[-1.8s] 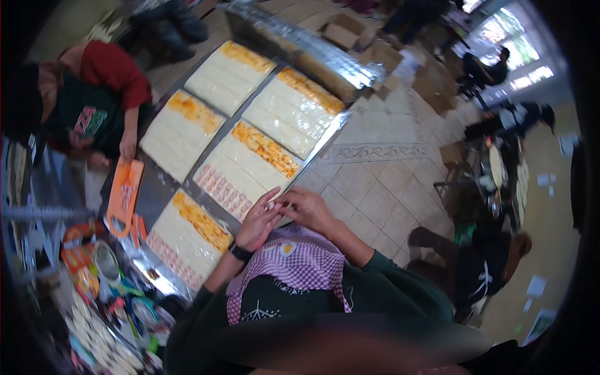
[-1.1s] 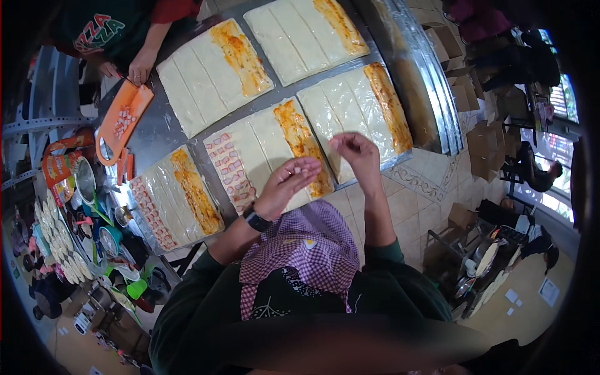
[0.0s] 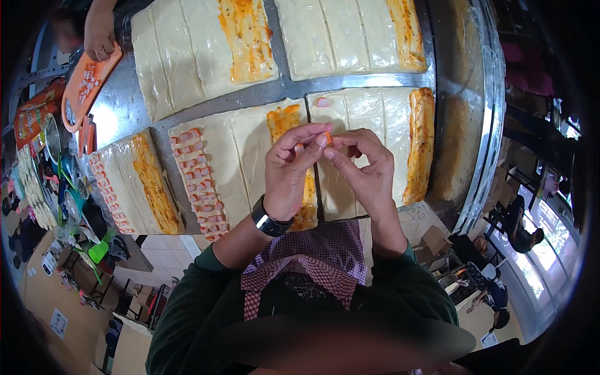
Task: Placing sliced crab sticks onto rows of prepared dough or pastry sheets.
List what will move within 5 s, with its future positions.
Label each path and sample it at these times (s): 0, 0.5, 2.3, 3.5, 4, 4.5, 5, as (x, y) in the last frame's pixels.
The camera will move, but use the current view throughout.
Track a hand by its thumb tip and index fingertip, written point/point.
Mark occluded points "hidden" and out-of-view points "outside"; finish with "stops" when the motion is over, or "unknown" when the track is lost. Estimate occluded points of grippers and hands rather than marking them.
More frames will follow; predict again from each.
crab stick slice: (325, 138) (334, 102) (326, 102) stops
left hand: (320, 142)/(321, 124) (288, 130)/(291, 105) outside outside (156, 345)/(115, 345) (156, 292)/(123, 273) (110, 215)/(111, 204)
right hand: (326, 153)/(332, 139) (339, 108)/(346, 103) (344, 113)/(347, 104) (336, 104)/(333, 97) (351, 112)/(354, 101) (354, 101)/(353, 91) (326, 129)/(313, 118)

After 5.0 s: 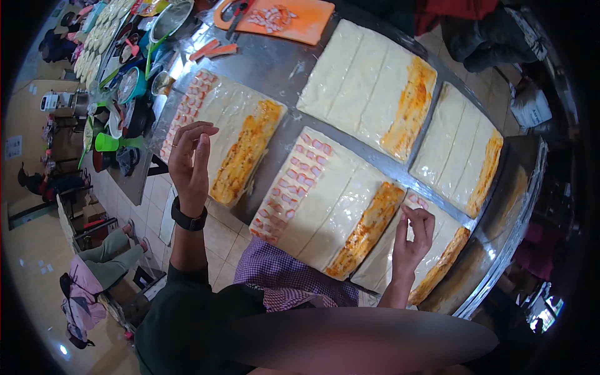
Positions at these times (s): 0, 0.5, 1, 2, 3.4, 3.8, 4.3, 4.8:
handful of crab stick slices: (272, 18) (272, 18) (274, 20) (298, 8) (355, 314) (359, 292) (346, 250) (357, 225)
crab stick slice: hidden hidden hidden hidden hidden (370, 293) (408, 224) (404, 206)
left hand: (202, 136)/(211, 129) (156, 126)/(160, 123) (163, 136)/(169, 136) (162, 138)/(167, 139) (376, 277)/(412, 283) (370, 265)/(397, 260) (347, 224)/(374, 221) (354, 198)/(380, 193)
right hand: (405, 217)/(406, 205) (311, 81)/(311, 60) (277, 28)/(287, 11) outside/(298, 3) (372, 331)/(386, 328) (367, 297)/(377, 291) (403, 230)/(410, 225) (407, 216)/(408, 208)

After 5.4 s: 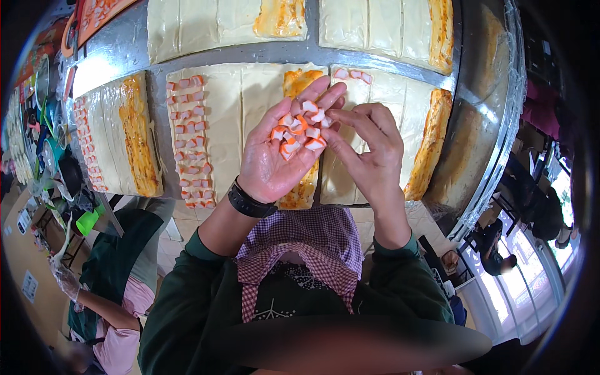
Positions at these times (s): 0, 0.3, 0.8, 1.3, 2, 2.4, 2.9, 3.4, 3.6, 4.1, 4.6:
handful of crab stick slices: (299, 130) (307, 129) (299, 129) (309, 138) (297, 143) (296, 142) (293, 144) (298, 140) (308, 151) (296, 166) (298, 158)
crab stick slice: (326, 121) (348, 120) (351, 93) stops
crab stick slice: hidden hidden hidden (342, 126) (364, 95) hidden hidden hidden (364, 92) stops
crab stick slice: hidden hidden hidden hidden hidden hidden hidden hidden (318, 128) (343, 108) (338, 106)
left hand: (285, 97)/(325, 79) (293, 98)/(329, 80) (284, 97)/(320, 79) (298, 104)/(337, 91) (283, 109)/(320, 93) (280, 110)/(318, 93) (278, 111)/(316, 94) (286, 108)/(322, 92) (300, 123)/(332, 113) (290, 134)/(324, 122) (286, 124)/(321, 112)
right hand: (331, 134)/(335, 118) (347, 125)/(354, 113) (360, 100)/(362, 91) (348, 130)/(354, 116) (362, 102)/(368, 92) (359, 95)/(363, 83) (355, 85)/(357, 70) (336, 126)/(336, 106) (330, 140)/(327, 123) (350, 114)/(347, 101) (322, 152)/(314, 132)

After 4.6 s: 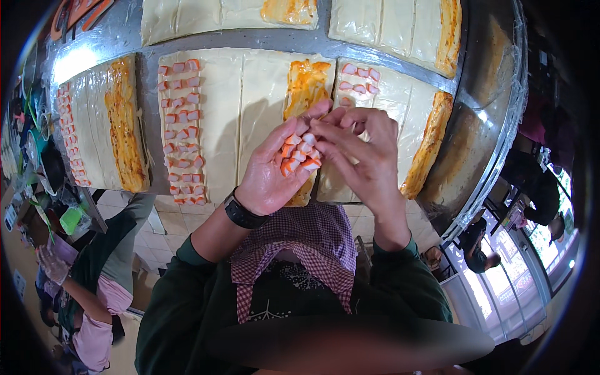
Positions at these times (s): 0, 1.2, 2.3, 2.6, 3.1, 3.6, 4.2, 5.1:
handful of crab stick slices: (300, 154) (304, 158) (322, 174) (319, 175) (313, 170) (311, 168) (306, 159) (297, 161)
crab stick slice: hidden hidden (351, 134) (372, 106) stops
left hand: (290, 117)/(325, 106) (298, 118)/(335, 106) (316, 137)/(350, 135) (319, 136)/(353, 132) (313, 131)/(345, 125) (310, 129)/(342, 122) (294, 118)/(332, 106) (280, 121)/(319, 105)
right hand: (325, 148)/(320, 126) (322, 162)/(318, 141) (350, 143)/(357, 127) (377, 116)/(381, 103) (370, 116)/(377, 109) (359, 111)/(363, 100) (342, 152)/(345, 136) (353, 145)/(363, 133)

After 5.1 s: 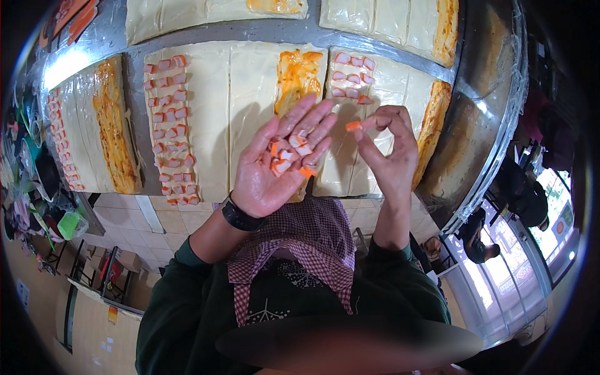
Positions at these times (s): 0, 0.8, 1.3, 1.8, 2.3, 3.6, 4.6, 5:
handful of crab stick slices: (291, 156) (281, 146) hidden hidden hidden (276, 165) (239, 246) (236, 249)
crab stick slice: (353, 126) (336, 111) (336, 111) (336, 111) (336, 111) (336, 111) hidden hidden
crab stick slice: hidden (303, 159) (353, 115) (353, 114) (349, 113) (349, 113) hidden hidden
left hand: (272, 114)/(312, 97) (260, 106)/(297, 80) unknown
right hand: (349, 137)/(360, 125) (311, 172)/(312, 150) (358, 123)/(361, 115) (354, 123)/(359, 111) (362, 124)/(368, 112) (359, 130)/(362, 120) (261, 279)/(255, 279) (278, 272)/(264, 257)

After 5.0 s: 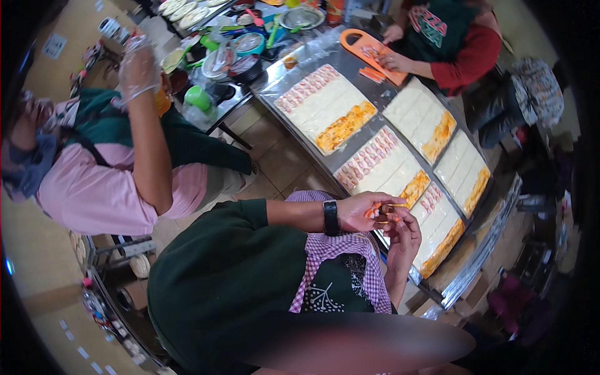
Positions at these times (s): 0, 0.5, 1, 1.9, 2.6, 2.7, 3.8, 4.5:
handful of crab stick slices: (373, 211) (364, 198) (356, 196) (352, 202) (342, 210) (341, 210) (339, 208) (364, 207)
crab stick slice: hidden hidden hidden (423, 224) (418, 204) (418, 205) (417, 205) hidden
left hand: (390, 196)/(405, 203) (373, 178)/(392, 185) (363, 173)/(381, 176) (361, 186)/(372, 185) (351, 195)/(359, 195) (350, 195)/(358, 194) (346, 192)/(356, 192) (373, 182)/(392, 191)
right hand: (401, 221)/(399, 211) (361, 210)/(369, 193) (356, 206)/(359, 201) (422, 222)/(423, 221) (413, 212)/(414, 208) (413, 212)/(414, 208) (416, 212)/(419, 210) (379, 209)/(383, 197)

